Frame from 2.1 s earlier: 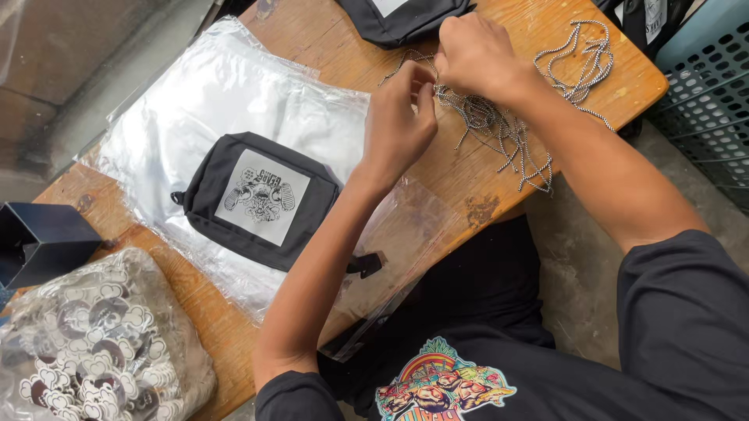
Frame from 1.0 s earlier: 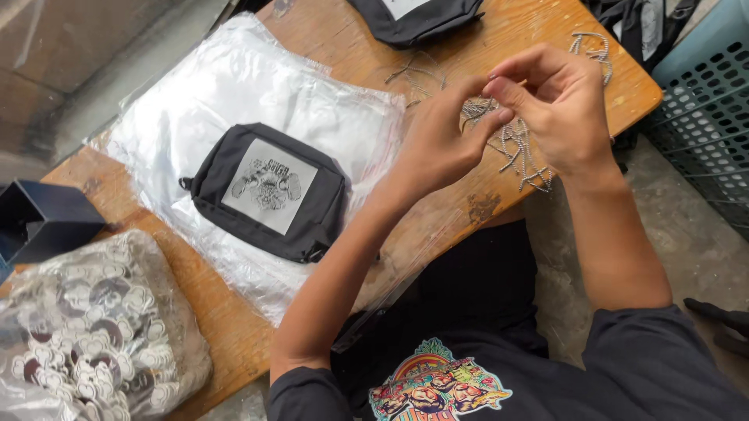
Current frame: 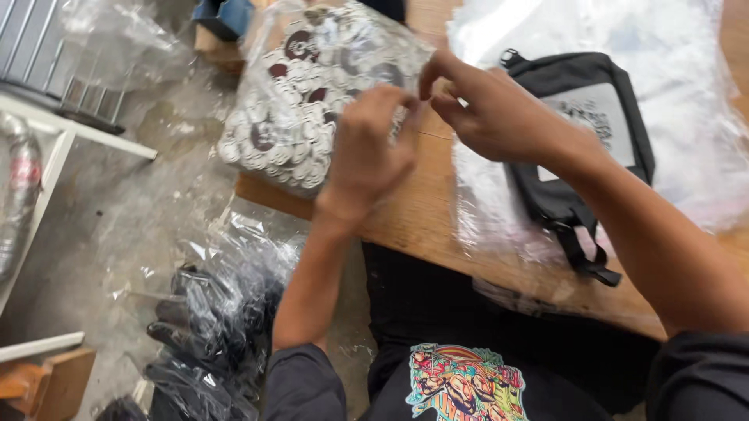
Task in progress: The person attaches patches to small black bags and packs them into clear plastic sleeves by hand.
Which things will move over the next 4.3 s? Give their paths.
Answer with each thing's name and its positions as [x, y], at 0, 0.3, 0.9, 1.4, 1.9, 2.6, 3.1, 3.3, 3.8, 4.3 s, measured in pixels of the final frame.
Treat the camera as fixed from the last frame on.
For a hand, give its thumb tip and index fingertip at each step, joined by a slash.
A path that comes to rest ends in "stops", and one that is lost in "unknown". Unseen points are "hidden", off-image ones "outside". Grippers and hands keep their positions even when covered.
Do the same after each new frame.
silver ball chain: hidden hidden hidden hidden hidden [653, 114] [652, 110] [642, 118] [628, 136] [654, 102]
maroon and white skull-and-crossbones tag: hidden hidden hidden [353, 55] [633, 82] [618, 108] [627, 116] [626, 121] [594, 152] [636, 99]
left hand: [420, 108]/[417, 105] [272, 59]/[277, 59] [285, 51]/[281, 41] [382, 56]/[366, 33] [652, 63]/[618, 73] [628, 104]/[604, 105] [635, 118]/[612, 121] [643, 123]/[615, 124] [631, 133]/[637, 132] [617, 76]/[611, 82]
right hand: [430, 99]/[427, 99] [308, 55]/[311, 56] [304, 58]/[332, 70] [381, 62]/[424, 74] [693, 88]/[669, 78] [649, 113]/[651, 115] [651, 112]/[672, 101] [643, 117]/[656, 114] [631, 131]/[629, 133] [708, 124]/[692, 122]

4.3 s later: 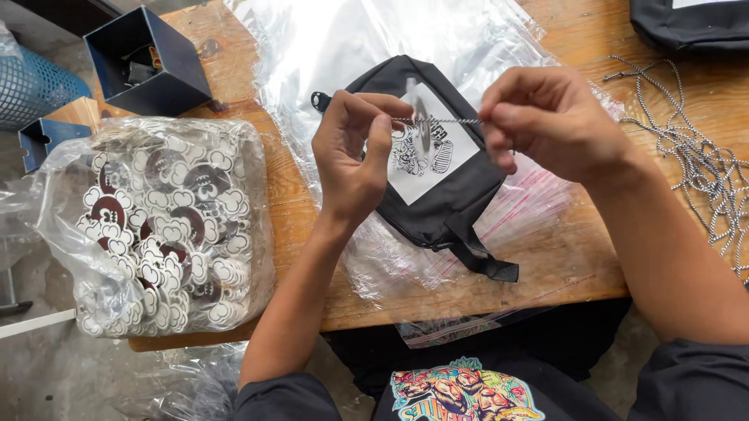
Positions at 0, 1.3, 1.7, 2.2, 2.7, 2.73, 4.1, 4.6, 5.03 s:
silver ball chain: [438, 120] [458, 124] [464, 144] [455, 155] [509, 109] [502, 110] hidden [451, 129] [445, 138]
maroon and white skull-and-crossbones tag: [420, 124] [441, 174] [457, 167] [456, 198] [551, 159] [550, 160] hidden [481, 180] [484, 177]
left hand: [386, 115]/[385, 123] [430, 136]/[427, 132] [435, 138]/[435, 132] [454, 154]/[451, 152] [451, 240]/[470, 223] [451, 238]/[469, 222] [430, 152]/[436, 153] [430, 130]/[430, 129] [444, 139]/[441, 125]
right hand: [498, 118]/[486, 118] [470, 120]/[472, 109] [477, 104]/[470, 107] [455, 141]/[463, 142] [499, 107]/[512, 114] [497, 111]/[510, 116] [446, 159]/[451, 162] [459, 124]/[452, 120] [445, 132]/[445, 121]

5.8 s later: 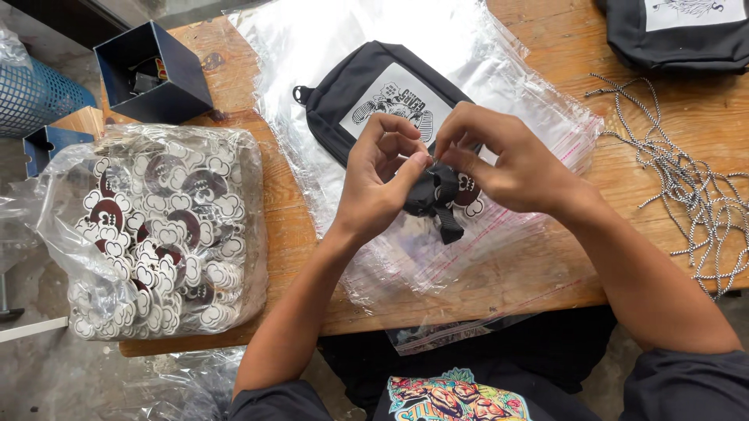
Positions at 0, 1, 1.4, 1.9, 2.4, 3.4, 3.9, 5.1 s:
left hand: [423, 154]/[415, 135] [434, 154]/[437, 153] [420, 155]/[416, 162] [435, 154]/[438, 155] [427, 149]/[429, 153] [430, 156]/[431, 159] [422, 155]/[430, 160] [422, 150]/[421, 161]
right hand: [437, 152]/[433, 150] [437, 149]/[436, 158] [439, 144]/[436, 146] [438, 158]/[434, 166] [436, 152]/[432, 159] [439, 156]/[437, 152] [431, 157]/[429, 153] [449, 143]/[455, 144]

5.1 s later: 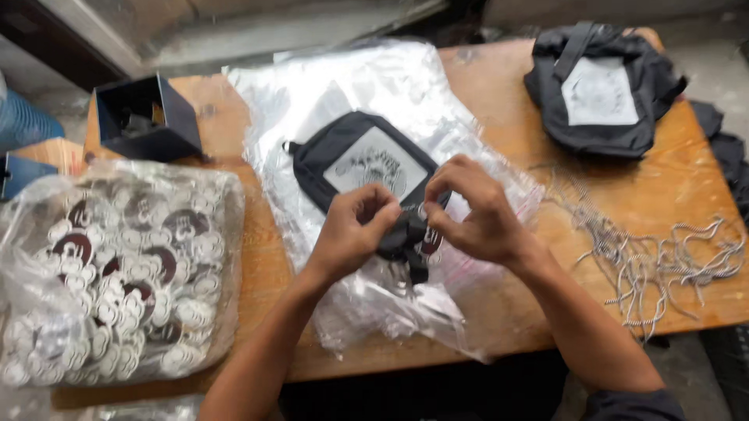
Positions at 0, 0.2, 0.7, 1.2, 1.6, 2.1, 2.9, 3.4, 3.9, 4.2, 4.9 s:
silver ball chain: [412, 208] [412, 212] [410, 213] [407, 226] [403, 231] stops
maroon and white skull-and-crossbones tag: [429, 237] [427, 241] [430, 239] [430, 246] [437, 214] [371, 196] [391, 199] stops
small black rectangular sticker: hidden hidden hidden hidden hidden hidden hidden hidden hidden [131, 91] [398, 164]
left hand: [399, 207]/[398, 216] [399, 211]/[399, 221] [399, 210]/[402, 217] [426, 245]/[401, 219] [416, 271]/[389, 234] [451, 289]/[431, 271] [219, 203]/[208, 197] [111, 109]/[122, 113] [91, 119]/[110, 114] [128, 109]/[112, 102] [371, 168]/[383, 162]
right hand: [423, 202]/[428, 203] [426, 205]/[433, 209] [423, 229]/[430, 205] [434, 232]/[435, 222] [420, 193]/[416, 191] [381, 191]/[366, 203] [238, 136]/[242, 134] [160, 107]/[150, 110] [149, 112]/[137, 113] [116, 76]/[121, 69] [416, 160]/[418, 156]

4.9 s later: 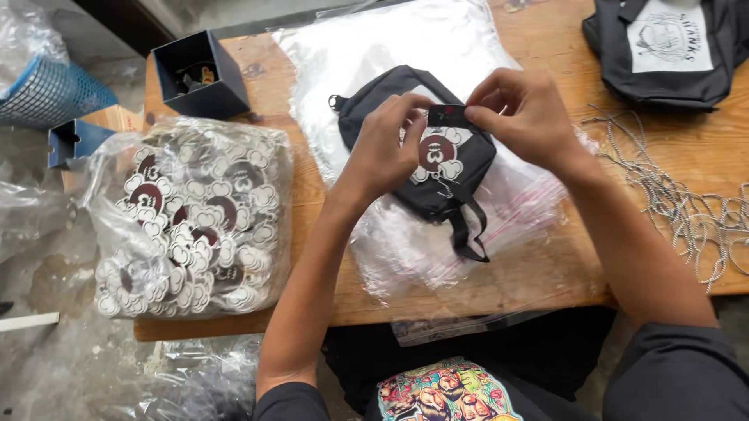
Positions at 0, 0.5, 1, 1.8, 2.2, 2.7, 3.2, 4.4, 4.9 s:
small black bag with white cartoon patch: [417, 145] [417, 145] [417, 145] [417, 145] [413, 141] [439, 131] [491, 182] [631, 271] [600, 276]
silver ball chain: [445, 188] [445, 188] [445, 188] [445, 188] [442, 188] [467, 196] [526, 277] [685, 347] [645, 338]
maroon and white skull-and-crossbones tag: [437, 153] [433, 154] [431, 156] [432, 154] [431, 154] [459, 149] [516, 219] [654, 286] [617, 284]
small black rectangular sticker: [448, 116] [433, 123] [433, 123] hidden hidden hidden hidden hidden hidden
left hand: [422, 120]/[433, 113] [436, 170]/[424, 132] [433, 175]/[415, 122] [437, 171]/[413, 133] [436, 171]/[411, 137] [426, 152]/[340, 122] [526, 213]/[503, 185] [442, 192]/[431, 190] [447, 247]/[447, 207]
right hand: [467, 112]/[470, 108] [458, 133]/[457, 126] [468, 143]/[457, 134] [465, 138]/[461, 128] [431, 157]/[484, 121] [470, 148]/[484, 113] [532, 217]/[539, 185] [679, 284]/[721, 237] [633, 280]/[674, 238]

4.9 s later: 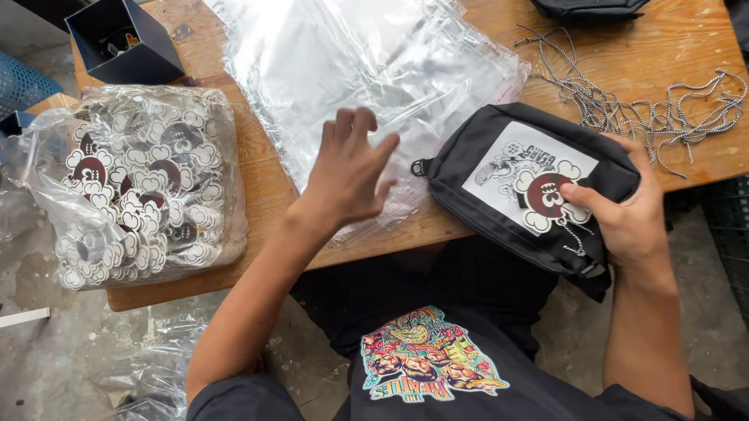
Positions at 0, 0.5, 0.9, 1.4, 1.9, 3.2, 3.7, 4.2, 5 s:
small black bag with white cartoon patch: [534, 189] [532, 207] [506, 237] [462, 159] [446, 112] [358, 35] [373, 49] [391, 82] [391, 82]
silver ball chain: [576, 240] [582, 257] [577, 286] [474, 214] [450, 164] hidden hidden [385, 136] [385, 136]
maroon and white skull-and-crossbones tag: [552, 195] [553, 213] [537, 241] [466, 173] [452, 124] [358, 21] [371, 45] [391, 97] [391, 97]
clear plastic sleeve: [369, 88] [373, 98] [375, 89] [378, 89] [377, 76] [349, 81] [365, 88] [379, 111] [379, 115]
left hand: [393, 183]/[386, 143] [402, 185]/[395, 177] [391, 148]/[384, 155] [418, 163]/[415, 156] [373, 180]/[359, 145] [339, 175]/[346, 144] [309, 193]/[313, 165] [346, 248]/[336, 220] [319, 230]/[357, 195]
right hand: [561, 186]/[596, 141] [564, 205]/[593, 160] [550, 231]/[563, 183] [464, 165]/[494, 136] [462, 117]/[478, 110] [378, 52]/[386, 60] [403, 91]/[422, 77] [454, 239]/[438, 209] [485, 177]/[449, 165]

